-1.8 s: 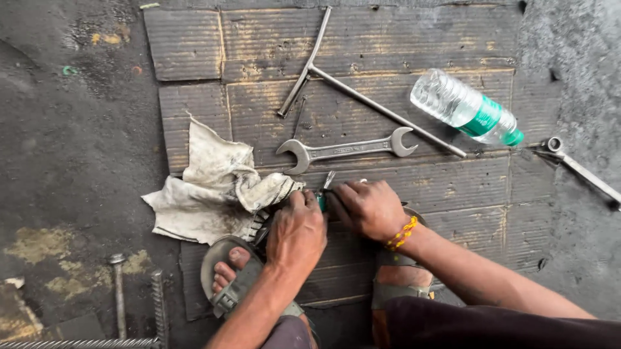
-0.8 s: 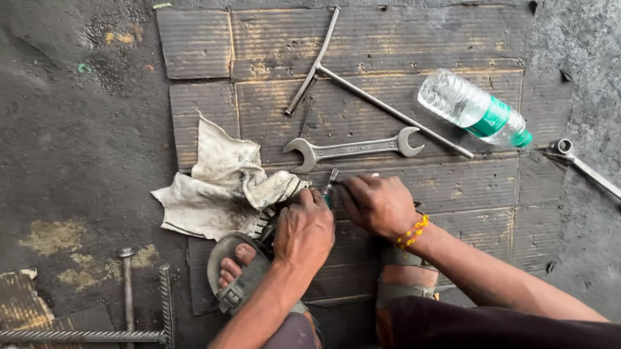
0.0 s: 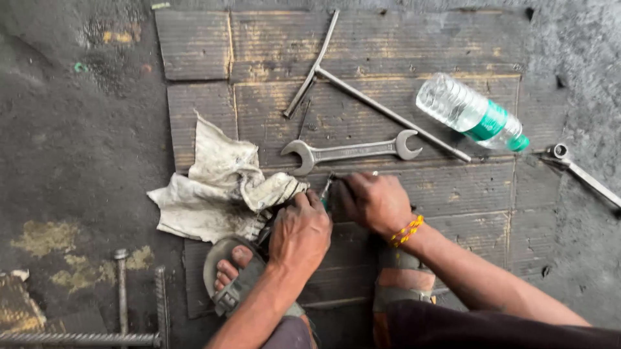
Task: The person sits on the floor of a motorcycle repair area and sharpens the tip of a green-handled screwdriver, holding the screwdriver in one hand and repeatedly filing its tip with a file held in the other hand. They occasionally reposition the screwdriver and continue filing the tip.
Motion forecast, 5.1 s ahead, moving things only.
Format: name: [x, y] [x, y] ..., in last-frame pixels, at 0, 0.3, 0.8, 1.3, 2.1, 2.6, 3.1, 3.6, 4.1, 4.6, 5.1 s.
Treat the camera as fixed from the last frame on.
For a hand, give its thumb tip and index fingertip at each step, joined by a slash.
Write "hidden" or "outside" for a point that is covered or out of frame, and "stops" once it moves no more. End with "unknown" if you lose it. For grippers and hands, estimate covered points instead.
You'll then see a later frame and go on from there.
thin dark metal file: [340, 178] [340, 180] [332, 188] [334, 196] [336, 188] [339, 176] [337, 177] [329, 192] [335, 194] [340, 173] [340, 179]
left hand: [316, 213]/[306, 194] [328, 216]/[309, 206] [324, 213]/[306, 197] [310, 209]/[306, 190] [318, 216]/[305, 195] [325, 217]/[308, 196] [325, 218]/[310, 197] [326, 218]/[307, 200] [308, 212]/[301, 199] [323, 219]/[308, 197] [311, 211]/[303, 195]

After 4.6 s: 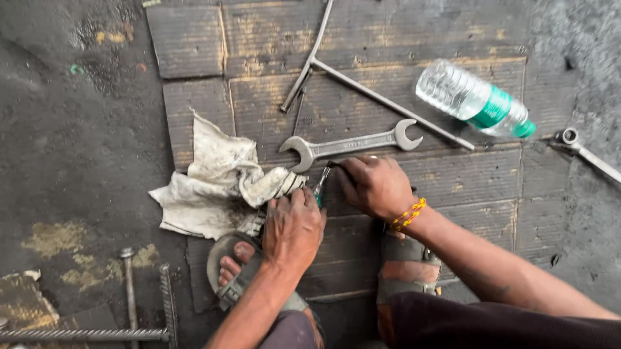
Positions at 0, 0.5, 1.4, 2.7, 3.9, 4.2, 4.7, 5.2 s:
thin dark metal file: [338, 165] [338, 171] [330, 184] [337, 183] [325, 192] [327, 193] [333, 180] [332, 181]
left hand: [322, 212]/[306, 190] [309, 204]/[301, 188] [325, 212]/[308, 203] [324, 214]/[308, 193] [322, 217]/[305, 199] stops
right hand: [338, 184]/[341, 175] [335, 189]/[345, 184] [329, 199]/[338, 193] [338, 191]/[347, 189] [330, 199]/[340, 192] [332, 200]/[341, 192] [334, 190]/[344, 185] [333, 192]/[342, 185]

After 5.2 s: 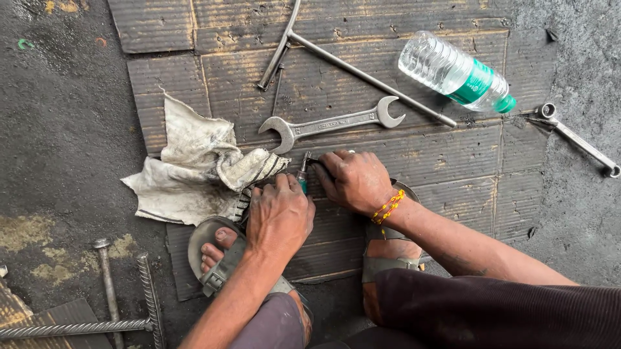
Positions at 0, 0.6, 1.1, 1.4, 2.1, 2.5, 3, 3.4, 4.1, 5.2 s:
green-handled screwdriver: [302, 182] [305, 184] [306, 184] [304, 185] [305, 185] [304, 184] [304, 187] [305, 184] [314, 186] [313, 188]
thin dark metal file: [315, 161] [318, 160] [319, 168] [323, 157] [321, 166] [326, 153] [320, 163] [324, 151] [320, 177] [324, 174]
left hand: [309, 198]/[289, 184] [309, 203]/[291, 177] [311, 203]/[296, 184] [313, 203]/[296, 187] [313, 204]/[297, 191] [312, 202]/[294, 190] [312, 203]/[294, 189] [313, 199]/[295, 189] [321, 205]/[305, 177] [321, 203]/[302, 181]
right hand: [317, 172]/[326, 165] [318, 171]/[329, 163] [318, 178]/[327, 173] [326, 166]/[338, 165] [321, 177]/[329, 174] [324, 166]/[337, 168] [319, 177]/[334, 175] [323, 160]/[333, 157] [330, 191]/[327, 175] [330, 188]/[334, 177]

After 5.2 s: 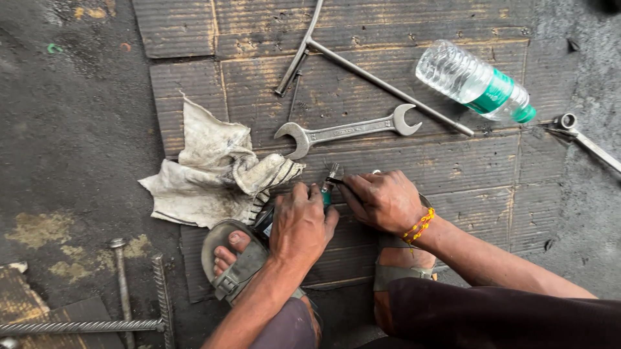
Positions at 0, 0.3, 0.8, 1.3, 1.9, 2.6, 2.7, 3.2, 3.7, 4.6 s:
right hand: [344, 196]/[348, 185] [341, 201]/[345, 191] [340, 197]/[347, 191] [341, 199]/[351, 196] [344, 198]/[350, 188] [341, 198]/[348, 191] [341, 194]/[350, 188] [339, 197]/[351, 193] stops

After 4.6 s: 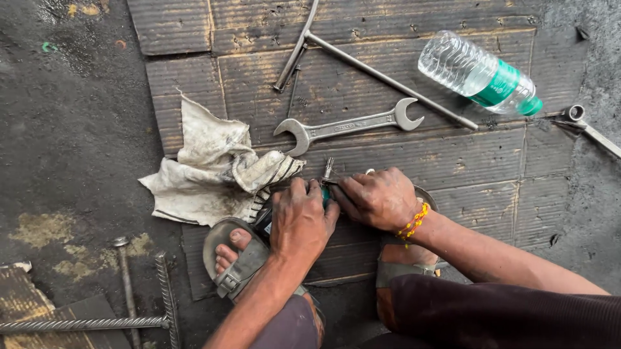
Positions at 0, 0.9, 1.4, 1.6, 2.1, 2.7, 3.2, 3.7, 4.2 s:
left hand: [335, 205]/[315, 186] [333, 206]/[313, 183] [330, 206]/[309, 179] [325, 204]/[307, 178] [323, 205]/[307, 178] [324, 207]/[308, 178] [326, 204]/[308, 179] [326, 205]/[309, 179] [326, 206]/[304, 172]

